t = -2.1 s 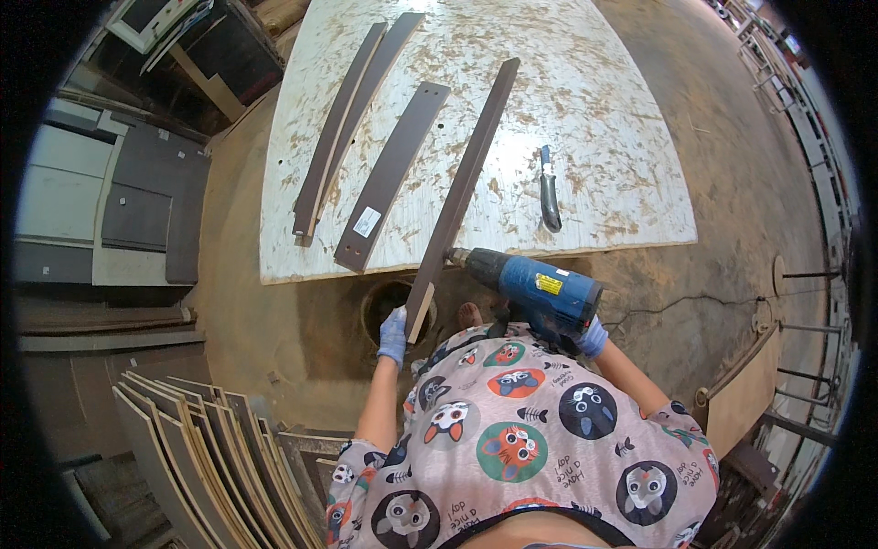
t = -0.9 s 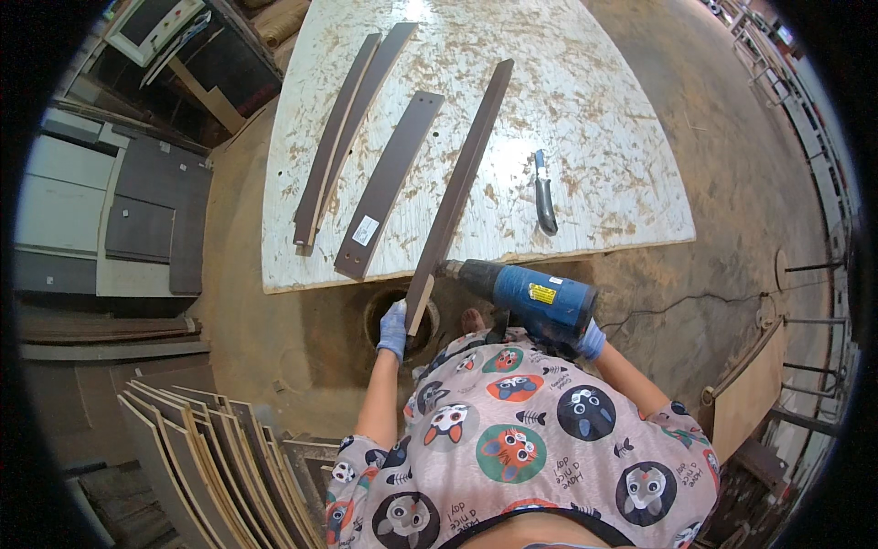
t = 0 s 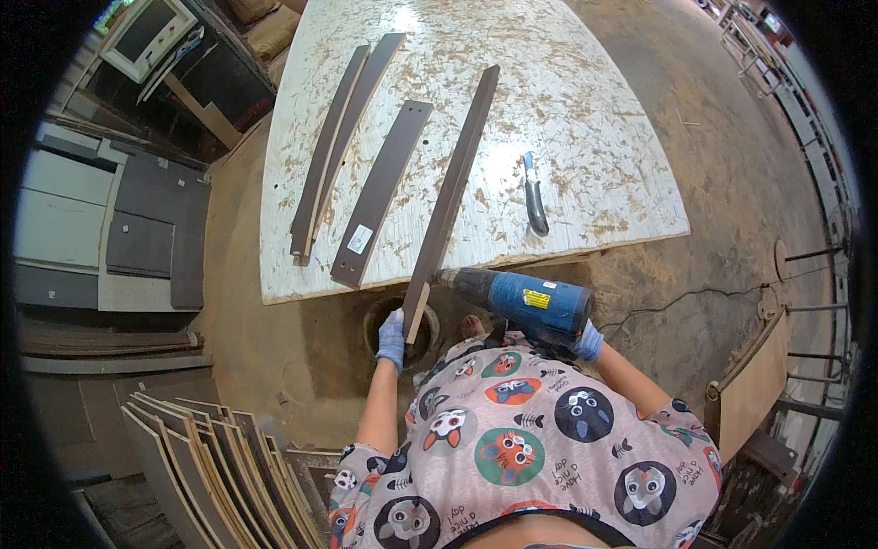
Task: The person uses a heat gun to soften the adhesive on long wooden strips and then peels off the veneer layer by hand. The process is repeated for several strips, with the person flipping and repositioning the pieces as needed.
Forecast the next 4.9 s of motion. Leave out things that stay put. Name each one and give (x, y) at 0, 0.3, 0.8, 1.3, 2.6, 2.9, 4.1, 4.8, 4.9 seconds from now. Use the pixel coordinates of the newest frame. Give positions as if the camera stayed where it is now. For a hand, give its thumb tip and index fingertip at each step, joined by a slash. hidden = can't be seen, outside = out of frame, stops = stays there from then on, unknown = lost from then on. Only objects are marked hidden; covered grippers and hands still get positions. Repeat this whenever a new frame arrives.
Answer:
long brown wooden strip: (451, 196) (457, 195) (449, 195) (434, 178) outside outside outside outside outside
blue heat gun: (528, 298) (543, 294) (514, 306) (564, 203) (587, 176) stops
left hand: (399, 310)/(408, 311) (404, 306)/(413, 306) (398, 308)/(408, 308) (357, 306)/(365, 285) unknown
right hand: (535, 334)/(532, 304) (540, 327)/(540, 299) (533, 351)/(532, 320) (585, 239)/(596, 230) outside outside outside outside outside

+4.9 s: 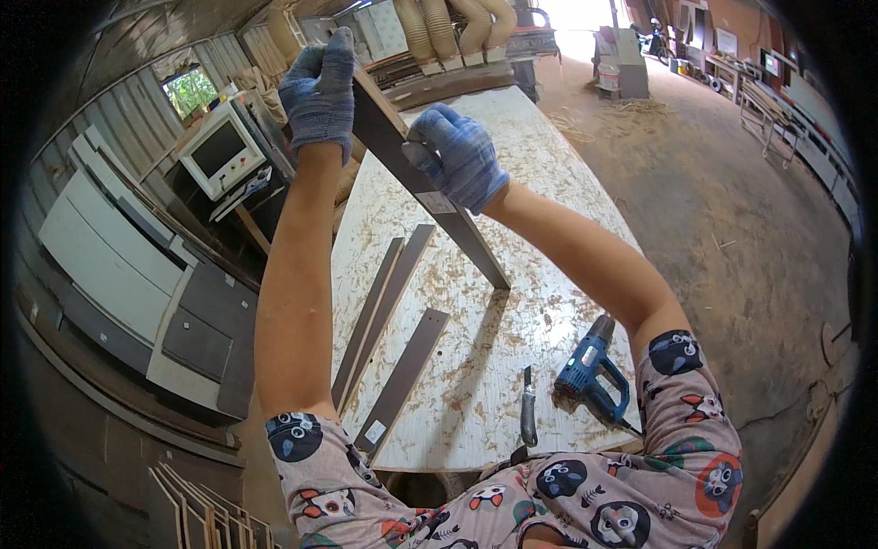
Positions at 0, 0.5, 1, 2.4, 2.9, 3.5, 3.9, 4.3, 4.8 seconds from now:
long brown wooden strip: (435, 200) (433, 193) (443, 190) (437, 188) (442, 188) (450, 174) (438, 181) (474, 191) (483, 181)
thin piece of veneer edging: hidden hidden hidden hidden hidden (451, 160) (447, 162) (454, 150) (499, 231)
left hand: (346, 36)/(350, 63) (333, 38)/(339, 56) (350, 31)/(353, 53) (330, 38)/(339, 51) (345, 32)/(354, 54) (366, 14)/(375, 35) (370, 24)/(375, 40) (430, 56)/(410, 54) (458, 50)/(434, 31)
right hand: (411, 146)/(420, 136) (422, 157)/(430, 140) (417, 139)/(423, 128) (421, 148)/(428, 141) (408, 140)/(437, 157) (445, 137)/(445, 164) (483, 160)/(471, 186) (445, 133)/(448, 155) (494, 214)/(495, 228)

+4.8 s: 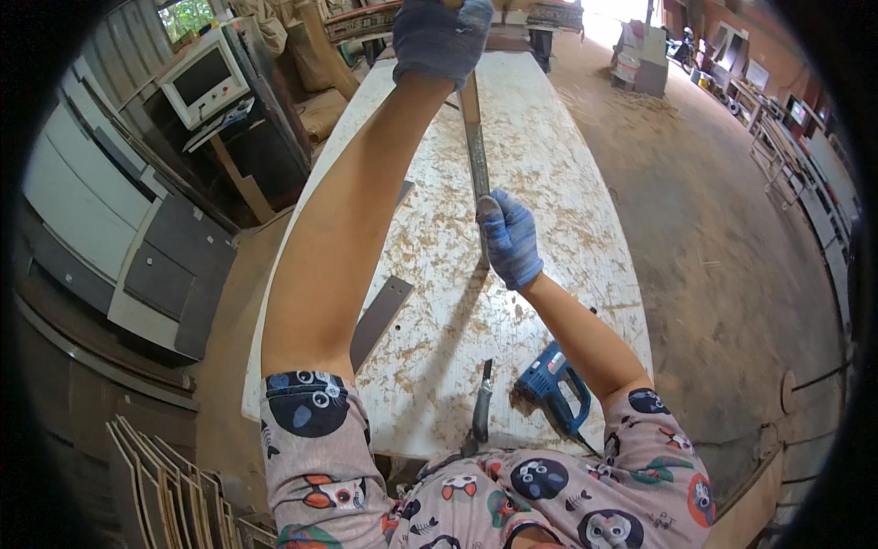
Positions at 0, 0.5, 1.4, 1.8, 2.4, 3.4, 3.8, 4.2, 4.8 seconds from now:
long brown wooden strip: (477, 158) (491, 167) (428, 149) (389, 167) (294, 353) (404, 391) (420, 375) (445, 391) (427, 420)
utility knife with dark handle: (481, 404) (481, 404) (481, 404) (481, 404) (481, 404) (489, 393) (454, 466) (432, 473) (418, 469)
thin piece of veneer edging: (484, 220) (506, 183) (506, 283) (466, 324) hidden hidden hidden hidden hidden
left hand: outside outside (354, 12)/(356, 5) (282, 46)/(268, 46) (240, 366)/(235, 357) (361, 467)/(378, 467) (386, 473)/(376, 441) (400, 493)/(393, 462) (458, 398)/(458, 370)
right hand: (482, 198)/(479, 213) (495, 118)/(477, 148) (499, 304)/(496, 307) (465, 339)/(463, 331) (351, 476)/(358, 466) (487, 407)/(501, 385) (451, 466)/(455, 465) (425, 472)/(433, 475) (412, 474)/(418, 475)

